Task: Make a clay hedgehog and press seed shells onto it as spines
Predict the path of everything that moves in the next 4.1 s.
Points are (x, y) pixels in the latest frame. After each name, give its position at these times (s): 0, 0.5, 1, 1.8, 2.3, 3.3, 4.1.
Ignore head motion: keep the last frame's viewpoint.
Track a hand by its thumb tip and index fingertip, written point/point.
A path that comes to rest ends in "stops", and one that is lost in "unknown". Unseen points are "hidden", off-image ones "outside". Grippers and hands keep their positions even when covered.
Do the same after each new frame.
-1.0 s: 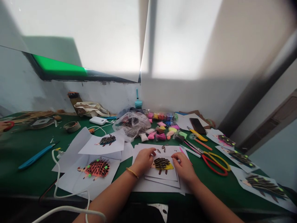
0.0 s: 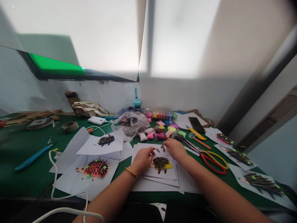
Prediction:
dark seed shell: hidden (166, 144) (172, 155) (171, 156) (170, 157) (167, 164) (168, 163)
right hand: (166, 146)/(163, 146) (168, 146)/(165, 146) (174, 156)/(172, 156) (174, 157)/(172, 158) (174, 158)/(172, 159) (171, 164)/(169, 165) (173, 165)/(171, 161)

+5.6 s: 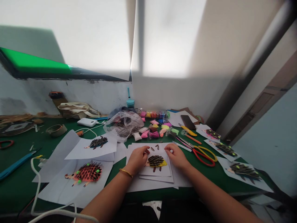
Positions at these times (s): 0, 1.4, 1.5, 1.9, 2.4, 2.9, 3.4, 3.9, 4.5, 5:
dark seed shell: (158, 148) (163, 163) (163, 163) (162, 163) (162, 163) (162, 164) (161, 164) hidden hidden hidden
left hand: (145, 154)/(150, 148) (145, 154)/(150, 148) (145, 154)/(150, 148) (145, 154)/(150, 148) (145, 154)/(150, 148) (145, 153)/(150, 148) (145, 154)/(150, 148) (145, 153)/(149, 148) (143, 149)/(147, 145) (144, 155)/(145, 152)
right hand: (167, 150)/(164, 150) (165, 161)/(164, 163) (165, 162)/(164, 163) (165, 163)/(163, 165) (165, 163)/(163, 163) (165, 162)/(163, 164) (165, 161)/(164, 162) (163, 146)/(159, 145) (161, 146)/(159, 147) (166, 155)/(166, 155)

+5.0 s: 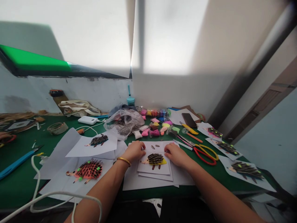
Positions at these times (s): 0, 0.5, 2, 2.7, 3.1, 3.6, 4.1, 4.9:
dark seed shell: (157, 146) (157, 146) (161, 147) (163, 151) stops
left hand: (144, 153)/(145, 150) (147, 147)/(147, 146) (144, 150)/(146, 151) stops
right hand: (166, 153)/(166, 153) (166, 148)/(166, 150) (163, 147)/(160, 149) (166, 153)/(164, 153) (167, 152)/(166, 154) (166, 150)/(166, 152) (166, 152)/(166, 154) (166, 152)/(164, 152)

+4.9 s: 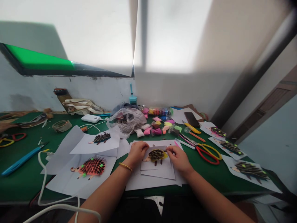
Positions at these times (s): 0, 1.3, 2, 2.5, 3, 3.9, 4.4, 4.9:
right hand: (169, 151)/(166, 150) (167, 152)/(163, 153) (169, 152)/(164, 150) (167, 153)/(163, 153) (160, 144)/(159, 146) (170, 146)/(170, 148) (171, 148)/(170, 150) (170, 149)/(169, 150)

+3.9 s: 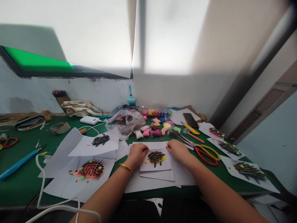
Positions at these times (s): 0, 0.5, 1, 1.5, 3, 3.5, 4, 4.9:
right hand: (169, 147)/(169, 149) (170, 150)/(170, 151) (169, 151)/(169, 152) (169, 151)/(168, 151) (166, 154)/(164, 155) (165, 154)/(163, 156) (166, 154)/(163, 152) (166, 155)/(163, 155)

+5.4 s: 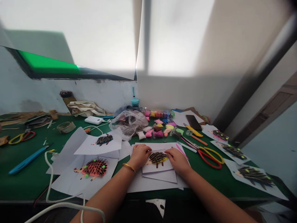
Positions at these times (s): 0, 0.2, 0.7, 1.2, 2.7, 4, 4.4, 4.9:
right hand: (168, 154)/(164, 153) (169, 155)/(162, 153) (169, 145)/(164, 143) (168, 141)/(164, 140) (169, 149)/(168, 150) (168, 156)/(167, 158) stops

